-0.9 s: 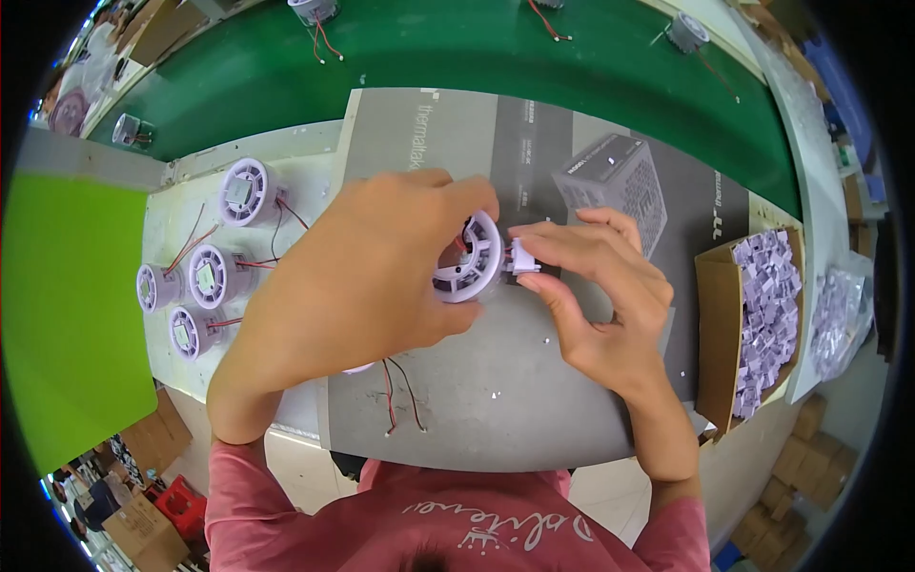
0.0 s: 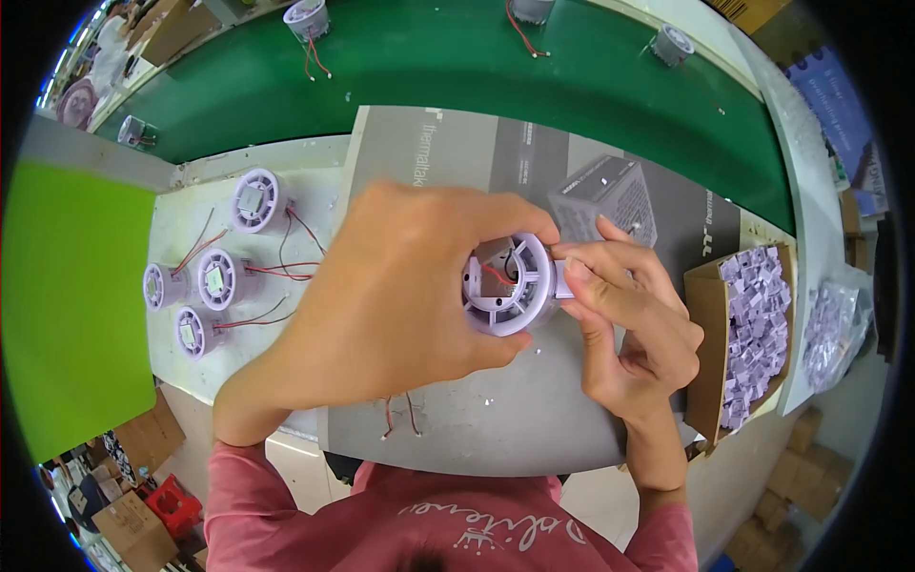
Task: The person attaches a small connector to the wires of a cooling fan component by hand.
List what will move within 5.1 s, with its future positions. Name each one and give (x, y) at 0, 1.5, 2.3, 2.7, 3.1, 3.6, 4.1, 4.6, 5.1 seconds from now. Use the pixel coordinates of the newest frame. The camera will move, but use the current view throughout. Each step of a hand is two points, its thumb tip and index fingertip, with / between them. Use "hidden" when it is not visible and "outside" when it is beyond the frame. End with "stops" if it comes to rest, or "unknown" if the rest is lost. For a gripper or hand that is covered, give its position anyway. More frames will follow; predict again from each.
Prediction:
round lilac cooling fan with wires: (508, 283) (172, 101) stops
round lilac cooling fan with wires: (306, 19) (269, 29) (386, 234) stops
small lilac plastic connector: hidden hidden (567, 258) (594, 221) (581, 220) (576, 234) (565, 250) (568, 260) (568, 263)
left hand: (507, 329)/(534, 241) (276, 45)/(278, 4) (446, 255)/(454, 239) (506, 234)/(496, 241) (533, 240)/(524, 259) (541, 247)/(509, 260) (535, 261)/(521, 275) (538, 277)/(530, 261) (538, 278)/(532, 271)
right hand: (573, 291)/(563, 267) (720, 351)/(730, 328) (595, 265)/(554, 223) (612, 236)/(585, 184) (586, 238)/(578, 181) (578, 250)/(575, 204) (570, 265)/(563, 226) (564, 276)/(566, 228) (569, 277)/(572, 231)

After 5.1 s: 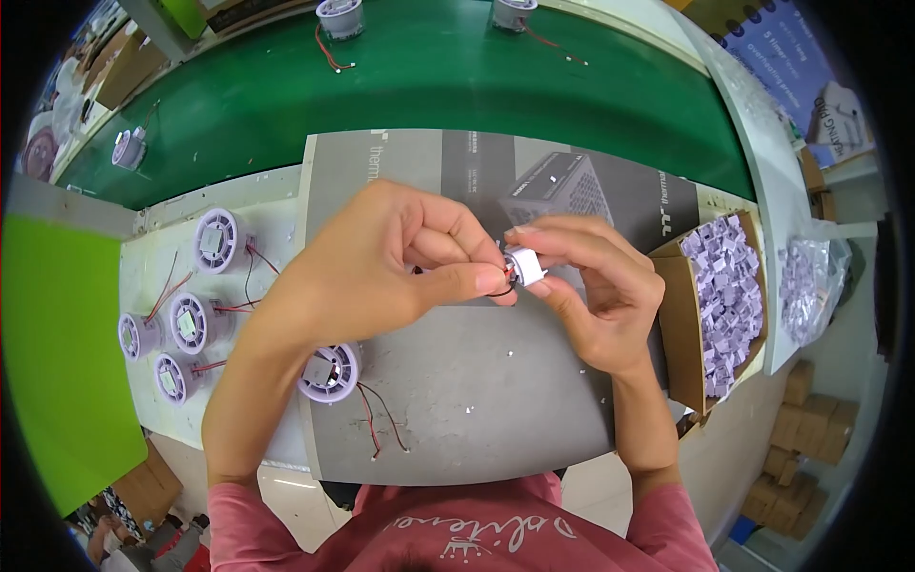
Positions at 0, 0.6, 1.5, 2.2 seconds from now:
left hand: (496, 285)/(490, 279) (514, 278)/(479, 201) (491, 324)/(489, 296) (476, 257)/(460, 265)
right hand: (528, 279)/(524, 234) (527, 282)/(525, 231) (555, 281)/(551, 243) (541, 273)/(538, 250)

